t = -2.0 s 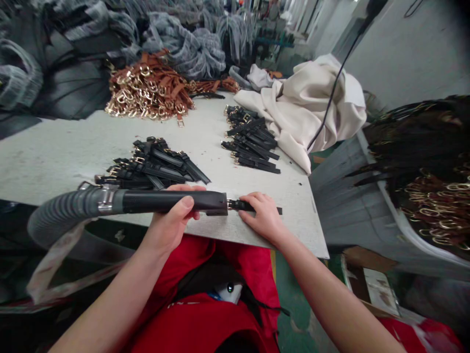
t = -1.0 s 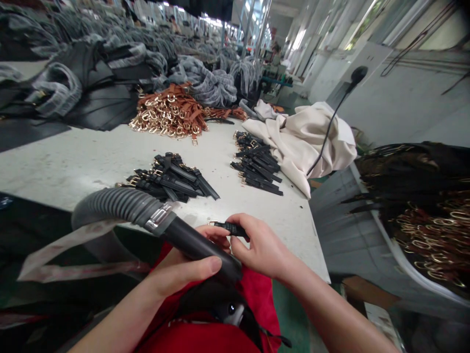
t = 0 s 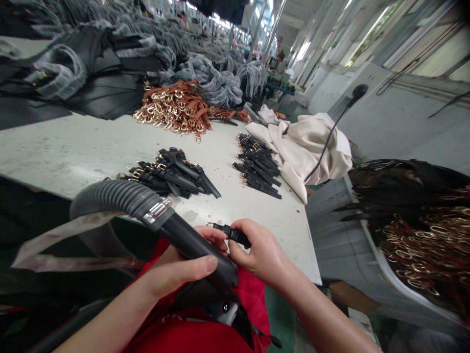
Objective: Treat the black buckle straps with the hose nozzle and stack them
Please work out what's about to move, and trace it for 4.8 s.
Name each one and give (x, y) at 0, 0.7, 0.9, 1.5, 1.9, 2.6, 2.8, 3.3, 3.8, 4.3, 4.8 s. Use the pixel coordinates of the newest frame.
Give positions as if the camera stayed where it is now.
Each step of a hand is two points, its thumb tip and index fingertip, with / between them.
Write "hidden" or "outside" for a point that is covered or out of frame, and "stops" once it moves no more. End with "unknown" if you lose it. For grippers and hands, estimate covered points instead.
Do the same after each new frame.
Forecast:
black hose nozzle: (200, 250) (169, 231) (165, 221) (215, 204) (220, 213) (240, 212) (213, 202) (191, 212) (227, 208) (239, 211) (227, 203)
black buckle strap: (235, 235) (247, 231) (248, 231) (243, 229) (256, 233) (259, 234) (252, 232) (249, 236) (254, 237) (261, 237) (255, 236)
left hand: (212, 262)/(222, 239) (182, 231)/(189, 221) (177, 221)/(182, 213) (228, 203)/(221, 199) (245, 227)/(239, 212) (255, 224)/(250, 212) (235, 211)/(227, 201) (207, 215)/(204, 208) (250, 217)/(243, 210) (254, 221)/(247, 212) (243, 211)/(236, 204)
right hand: (231, 242)/(227, 235) (251, 236)/(246, 228) (248, 235)/(248, 223) (250, 229)/(244, 230) (263, 232)/(256, 231) (261, 233)/(255, 232) (261, 233)/(255, 232) (256, 242)/(255, 244) (260, 239)/(253, 237) (262, 239)/(255, 231) (261, 239)/(253, 233)

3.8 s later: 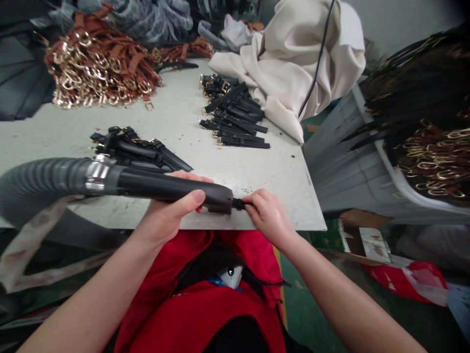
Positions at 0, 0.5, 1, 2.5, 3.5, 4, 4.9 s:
black hose nozzle: (176, 190) (194, 188) (176, 182) (187, 200) (113, 234) (107, 238) (113, 241)
left hand: (211, 192)/(205, 184) (217, 195)/(210, 185) (201, 187)/(194, 179) (203, 202)/(199, 193) (141, 231)/(144, 216) (140, 234)/(147, 218) (145, 237)/(150, 221)
right hand: (248, 204)/(241, 203) (251, 203)/(242, 197) (250, 204)/(241, 199) (250, 204)/(238, 200) (238, 208)/(239, 205) (240, 209)/(234, 209) (238, 214)/(232, 213)

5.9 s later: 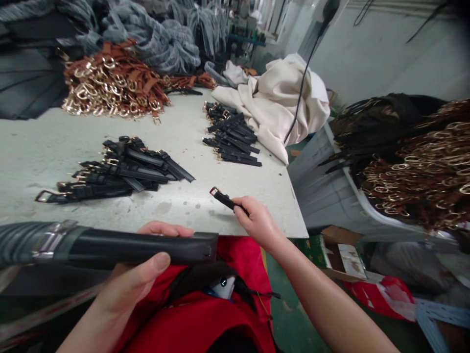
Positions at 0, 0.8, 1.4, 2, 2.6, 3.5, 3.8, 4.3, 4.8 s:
black hose nozzle: (145, 248) (172, 246) (169, 244) (176, 256) (193, 264) (181, 270) (170, 267) (157, 260) (118, 238)
black buckle strap: (231, 203) (204, 215) (199, 213) (200, 210) (205, 207) (201, 211) (200, 208) (207, 217) (218, 212)
left hand: (172, 252)/(175, 238) (185, 250)/(194, 218) (180, 248)/(192, 221) (195, 262)/(200, 221) (217, 271)/(213, 223) (206, 282)/(207, 230) (194, 279)/(199, 224) (168, 270)/(186, 225) (142, 234)/(151, 225)
right hand: (236, 209)/(227, 207) (214, 211)/(204, 205) (211, 206)/(205, 201) (210, 206)/(210, 212) (214, 207)/(214, 213) (209, 215)/(219, 220) (221, 208)/(222, 212) (220, 214)/(218, 212) (226, 216)/(221, 208)

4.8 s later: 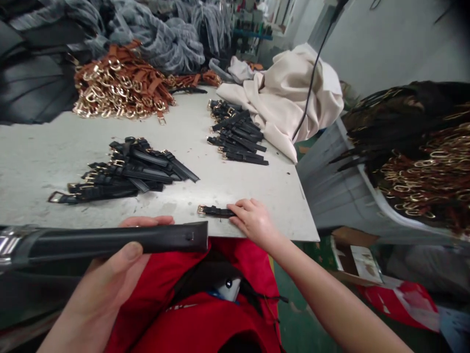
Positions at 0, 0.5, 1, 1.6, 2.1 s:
black hose nozzle: (121, 240) (167, 200) (164, 204) (164, 208) (157, 209)
left hand: (145, 237)/(154, 227) (206, 203)/(199, 195) (194, 203)/(190, 195) (195, 207)/(191, 198) (187, 208)/(183, 199)

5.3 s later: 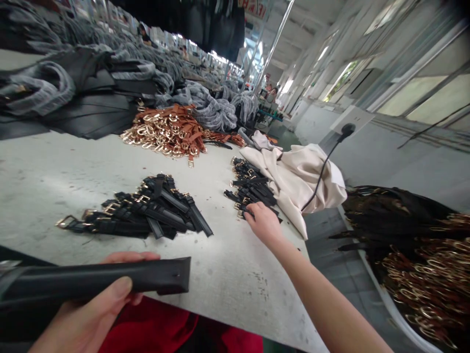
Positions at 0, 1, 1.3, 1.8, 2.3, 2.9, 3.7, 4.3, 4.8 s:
black hose nozzle: (103, 279) (100, 312) (123, 297) (127, 292) (191, 258) (195, 253) (170, 255) (198, 264) (168, 287)
black buckle strap: (199, 217) (230, 258) (230, 259) (231, 262) (238, 267) (239, 264) (237, 268) (241, 269) (237, 266)
left hand: (131, 274)/(131, 259) (136, 310)/(141, 282) (156, 295)/(154, 273) (158, 290)/(156, 267) (215, 263)/(208, 245) (223, 264)/(218, 248) (196, 255)/(192, 243) (214, 268)/(208, 252) (188, 291)/(186, 269)
right hand: (246, 213)/(245, 211) (219, 262)/(221, 249) (223, 261)/(219, 251) (219, 262)/(219, 256) (236, 263)/(229, 262) (237, 261)/(229, 256) (230, 264)/(226, 260) (236, 261)/(230, 257) (238, 260)/(233, 258)

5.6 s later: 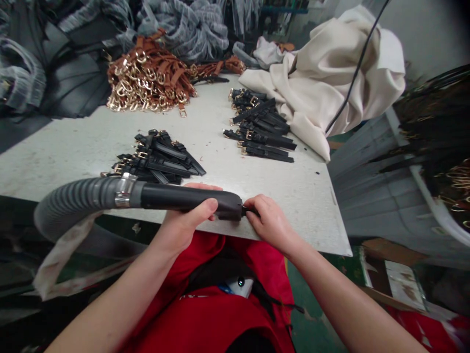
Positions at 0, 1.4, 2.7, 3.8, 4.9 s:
black hose nozzle: (191, 200) (167, 202) (97, 223) (105, 235) (117, 231)
black buckle strap: (250, 210) (244, 210) (253, 157) (242, 157) (242, 157)
black buckle strap: (192, 162) (192, 162) (192, 162) (239, 207) (245, 207)
left hand: (212, 203)/(208, 194) (200, 199)/(196, 191) (118, 212)/(130, 205) (127, 226)/(138, 216) (125, 225)/(139, 213)
right hand: (249, 211)/(242, 209) (243, 210)/(240, 208) (261, 159)/(258, 160) (253, 214)/(254, 205) (235, 206)/(223, 198)

